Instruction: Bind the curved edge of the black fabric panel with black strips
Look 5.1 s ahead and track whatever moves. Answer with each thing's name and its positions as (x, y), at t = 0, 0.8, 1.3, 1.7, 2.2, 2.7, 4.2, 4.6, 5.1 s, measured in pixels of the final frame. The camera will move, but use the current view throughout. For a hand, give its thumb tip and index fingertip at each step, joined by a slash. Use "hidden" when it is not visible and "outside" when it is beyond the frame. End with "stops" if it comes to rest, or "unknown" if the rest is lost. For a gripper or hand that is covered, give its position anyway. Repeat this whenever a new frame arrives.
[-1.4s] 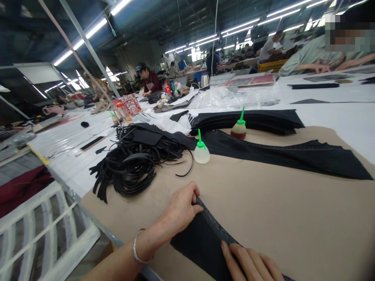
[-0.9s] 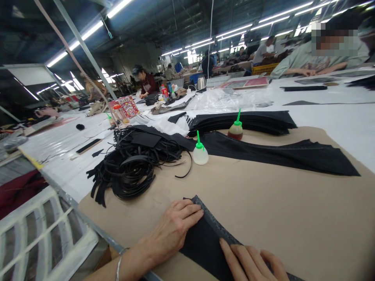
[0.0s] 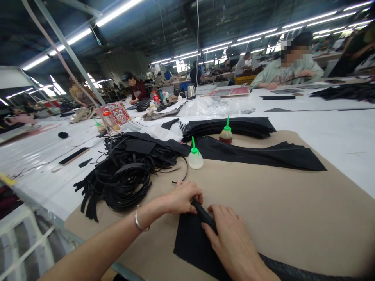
curved black fabric panel: (258, 269) (251, 265) (250, 263) (248, 260) (199, 252) (196, 251) outside outside outside
left hand: (197, 213)/(201, 205) (189, 221)/(201, 216) (187, 222)/(200, 214) (188, 226)/(199, 213) (183, 226)/(197, 214) (183, 226)/(196, 214) (205, 225)/(217, 231) (207, 226)/(222, 236) (206, 229)/(222, 234)
right hand: (211, 222)/(208, 218) (209, 219)/(198, 215) (210, 229)/(197, 215) (209, 221)/(195, 209) (208, 228)/(195, 211) (207, 225)/(192, 206) (230, 242)/(221, 238) (231, 240)/(221, 238) (234, 241)/(225, 244)

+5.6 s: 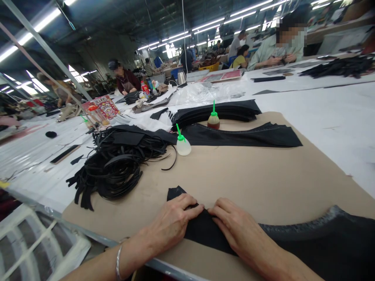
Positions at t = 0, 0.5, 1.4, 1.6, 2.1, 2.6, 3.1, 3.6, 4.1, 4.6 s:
curved black fabric panel: (272, 240) (277, 241) (278, 247) (273, 249) (253, 250) (250, 255) (253, 258) (254, 259) (244, 263) (252, 271)
left hand: (192, 211)/(208, 209) (195, 216)/(210, 210) (204, 221)/(221, 216) (217, 233)/(231, 225) (202, 225)/(213, 222) (217, 227)/(233, 232) (217, 240)/(233, 229) (217, 247)/(237, 232) (212, 245)/(229, 235) (235, 247)/(256, 247)
right hand: (217, 216)/(211, 223) (223, 220)/(216, 226) (237, 229)/(229, 235) (239, 232)/(227, 233) (228, 234)/(227, 233) (240, 235)/(233, 237) (246, 237)/(242, 248) (262, 247)/(253, 254) (258, 253)/(247, 256) (259, 260)/(257, 254)

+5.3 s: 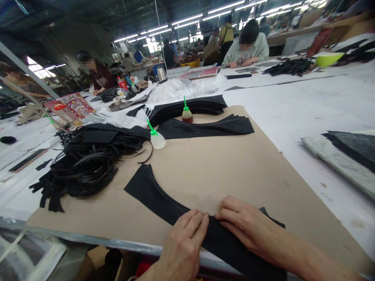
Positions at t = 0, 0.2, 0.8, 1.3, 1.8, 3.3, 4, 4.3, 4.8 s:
curved black fabric panel: (205, 233) (205, 231) (200, 227) (196, 223) (193, 223) (193, 224) stops
left hand: (197, 233)/(211, 217) (195, 235)/(211, 218) (210, 237)/(224, 219) (218, 227)/(232, 220) (225, 237)/(241, 221) (233, 231)/(254, 220) (242, 234)/(262, 224) (243, 232)/(264, 220) (243, 232)/(266, 221)
right hand: (221, 221)/(220, 230) (226, 222)/(223, 230) (234, 226)/(226, 229) (241, 226)/(237, 227) (252, 225)/(247, 229) (274, 227)/(259, 227) (277, 226)/(266, 226) (283, 226)/(270, 228) (294, 237)/(265, 222)

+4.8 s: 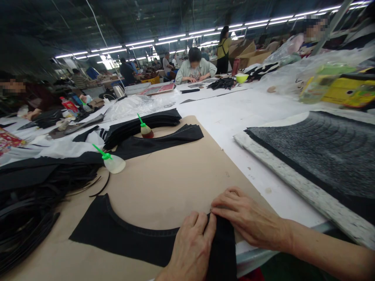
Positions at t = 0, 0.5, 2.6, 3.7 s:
curved black fabric panel: (152, 248) (151, 248) (179, 147) (171, 139)
left hand: (200, 232)/(215, 213) (198, 233)/(212, 215) (122, 153)/(117, 141) (196, 162)/(199, 157)
right hand: (229, 219)/(211, 216) (238, 222)/(212, 211) (214, 131)/(212, 136) outside

